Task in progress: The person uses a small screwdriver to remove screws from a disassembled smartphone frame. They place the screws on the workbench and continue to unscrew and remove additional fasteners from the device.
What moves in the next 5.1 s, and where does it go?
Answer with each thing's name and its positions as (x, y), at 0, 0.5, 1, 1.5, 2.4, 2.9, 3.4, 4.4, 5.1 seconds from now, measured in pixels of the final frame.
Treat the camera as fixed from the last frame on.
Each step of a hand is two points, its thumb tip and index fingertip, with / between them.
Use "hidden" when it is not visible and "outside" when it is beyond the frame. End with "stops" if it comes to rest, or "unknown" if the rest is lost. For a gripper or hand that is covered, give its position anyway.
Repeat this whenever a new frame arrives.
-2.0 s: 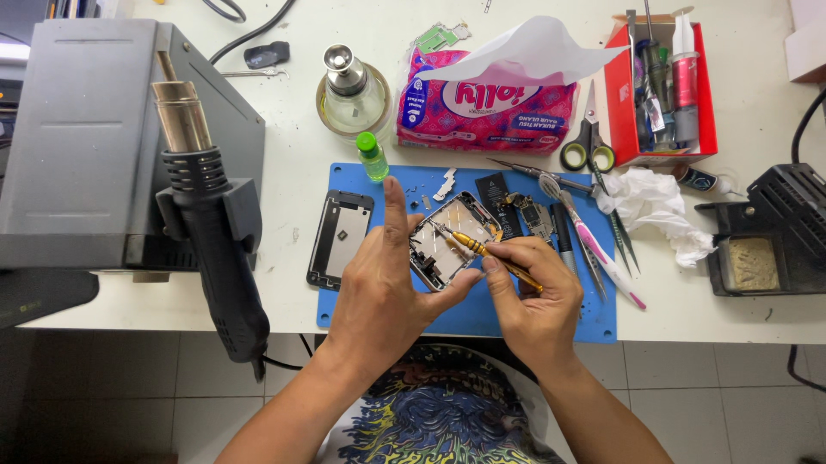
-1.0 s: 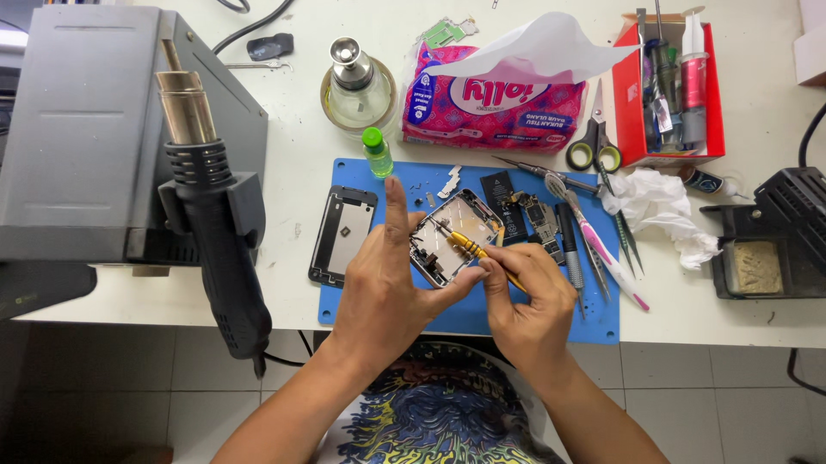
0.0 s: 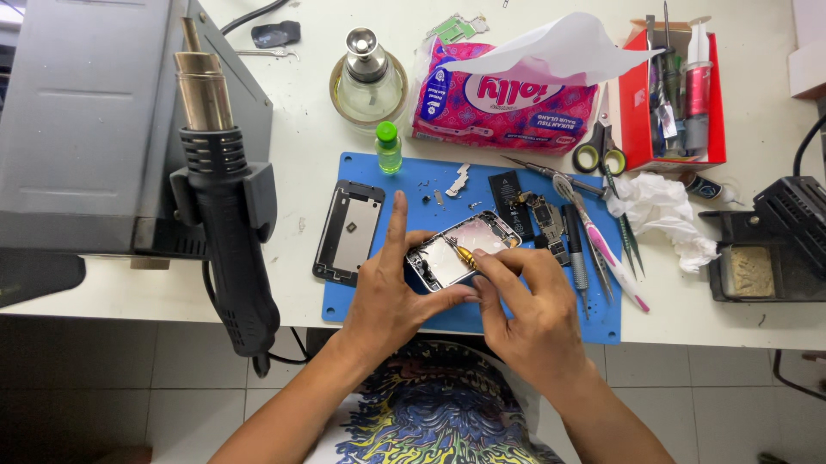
gold precision screwdriver: (469, 258) (464, 255) (464, 253) (463, 254) (477, 259) (520, 226) (526, 231) (509, 225) (507, 230)
disassembled smartphone frame: (462, 250) (462, 248) (461, 249) (461, 249) (462, 252) (463, 269) stops
left hand: (470, 298)/(398, 194) (471, 300)/(399, 193) (471, 299)/(400, 196) (471, 301)/(400, 196) (469, 287)/(403, 202) (462, 304)/(439, 235) (464, 277)/(450, 231) (463, 208)/(473, 203) (449, 197)/(463, 209)
right hand: (482, 276)/(478, 255) (483, 270)/(467, 252) (486, 268)/(471, 254) (483, 266)/(469, 246) (490, 273)/(484, 254) (523, 233)/(523, 203) (529, 243)/(531, 232) (521, 243)/(524, 236) (520, 247)/(523, 239)

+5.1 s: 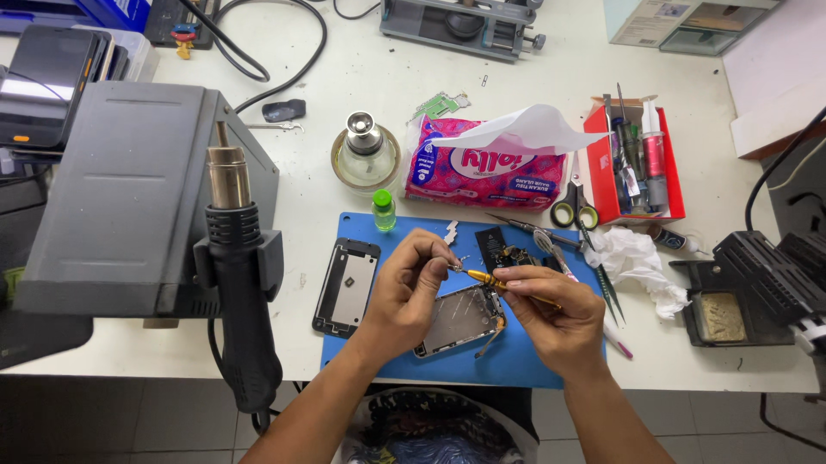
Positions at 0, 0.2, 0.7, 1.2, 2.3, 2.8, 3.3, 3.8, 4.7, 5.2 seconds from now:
gold precision screwdriver: (493, 281) (497, 280) (502, 281) (500, 282) (519, 271) (520, 272) (512, 278) (510, 279) (516, 266) (526, 263)
left hand: (439, 254)/(452, 264) (438, 251)/(450, 262) (438, 253)/(448, 262) (441, 253)/(452, 262) (425, 268)/(429, 265) (426, 264)/(425, 262) (443, 249)/(450, 254) (448, 248)/(456, 251) (473, 253)/(491, 245) (477, 264)/(493, 249)
right hand: (506, 297)/(508, 290) (506, 294)/(506, 285) (510, 295)/(512, 288) (506, 294)/(506, 285) (523, 282)/(526, 276) (526, 282)/(529, 275) (516, 286)/(519, 279) (514, 288)/(517, 281) (538, 278)/(533, 268) (550, 277)/(544, 265)

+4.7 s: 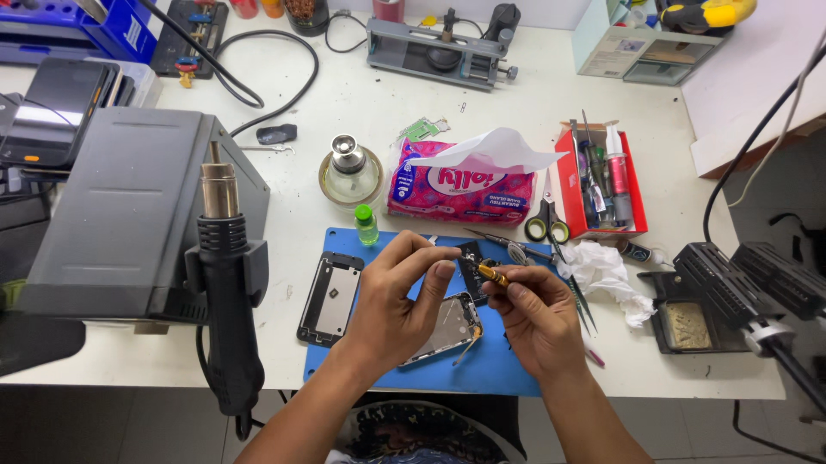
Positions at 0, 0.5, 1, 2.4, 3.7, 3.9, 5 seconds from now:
gold precision screwdriver: (494, 276) (504, 274) (511, 277) (511, 278) (472, 293) (471, 293) (458, 293)
disassembled smartphone frame: (439, 327) (439, 327) (448, 322) (444, 286) (452, 275) stops
left hand: (446, 258)/(464, 251) (451, 269)/(467, 256) (448, 347)/(450, 289) (432, 315)/(412, 260) (470, 326)/(409, 246) (471, 326)/(409, 245) (465, 322)/(411, 247)
right hand: (515, 288)/(510, 278) (527, 287)/(521, 276) (533, 288)/(528, 277) (533, 290)/(529, 277) (478, 301)/(476, 295) (478, 301)/(476, 296) (467, 310)/(462, 296)

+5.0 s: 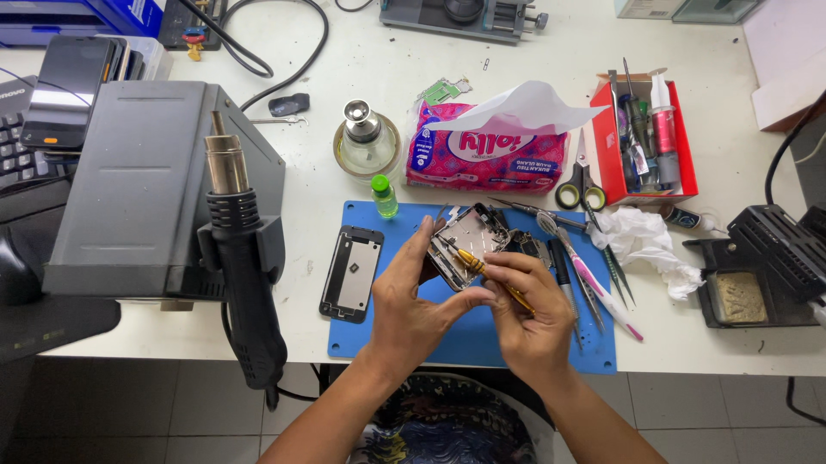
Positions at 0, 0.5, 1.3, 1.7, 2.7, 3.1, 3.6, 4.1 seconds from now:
gold precision screwdriver: (480, 267) (467, 279) (455, 275) (458, 276) (458, 276) (461, 280) (450, 273) (452, 274)
disassembled smartphone frame: (470, 245) (467, 258) (465, 261) stops
left hand: (489, 297)/(429, 219) (474, 305)/(422, 232) (469, 302)/(422, 235) (473, 300)/(432, 238) (465, 295)/(425, 236) stops
right hand: (490, 284)/(485, 270) (484, 301)/(482, 276) (481, 301)/(464, 277) (479, 300)/(469, 280) (477, 293)/(464, 266) (476, 299)/(466, 265) (477, 292)/(454, 274) (472, 294)/(459, 275)

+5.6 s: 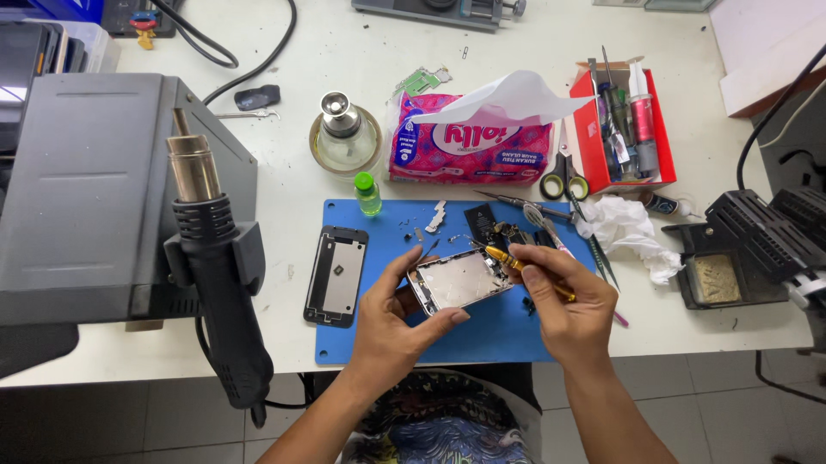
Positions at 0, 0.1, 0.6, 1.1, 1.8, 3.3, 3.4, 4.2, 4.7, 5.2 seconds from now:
gold precision screwdriver: (514, 263) (510, 261) (507, 257) (503, 251) (494, 254) (479, 257) (479, 257) (473, 262) stops
disassembled smartphone frame: (460, 280) (463, 284) (458, 297) (444, 301) stops
left hand: (463, 315)/(424, 246) (471, 325)/(428, 248) (457, 332)/(432, 266) (447, 288)/(433, 252) (450, 239)/(457, 239) (450, 244)/(454, 244) (450, 244)/(454, 242) (439, 240)/(443, 239) (432, 238)/(441, 237) (431, 237)/(440, 240)
right hand: (527, 268)/(522, 249) (522, 265)/(519, 245) (520, 264)/(515, 246) (527, 253)/(517, 240) (519, 252)/(503, 242) (499, 266)/(492, 259) (498, 267)/(492, 260) (492, 273)/(485, 266) stops

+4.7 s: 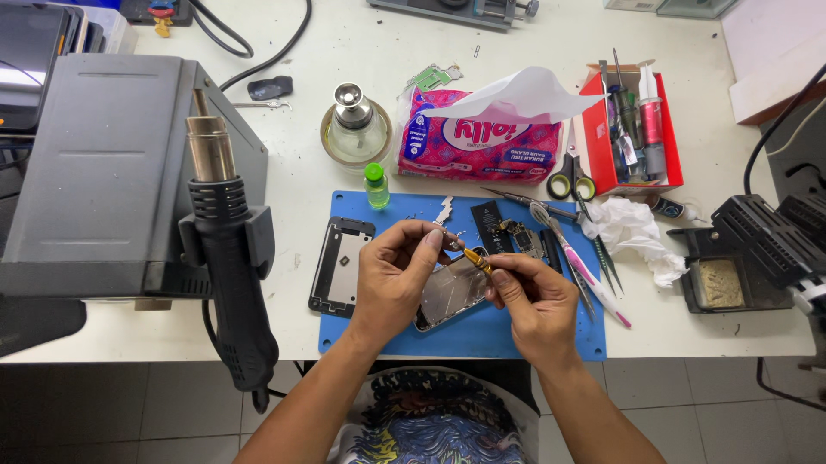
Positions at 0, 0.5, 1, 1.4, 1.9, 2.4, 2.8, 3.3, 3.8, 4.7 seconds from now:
left hand: (442, 235)/(450, 235) (441, 234)/(449, 237) (444, 234)/(450, 238) (438, 230)/(450, 235) (438, 231)/(451, 234) (448, 237)/(455, 235) (457, 239)/(463, 238) (452, 240)/(460, 238) (444, 231)/(452, 228) (448, 239)/(462, 223)

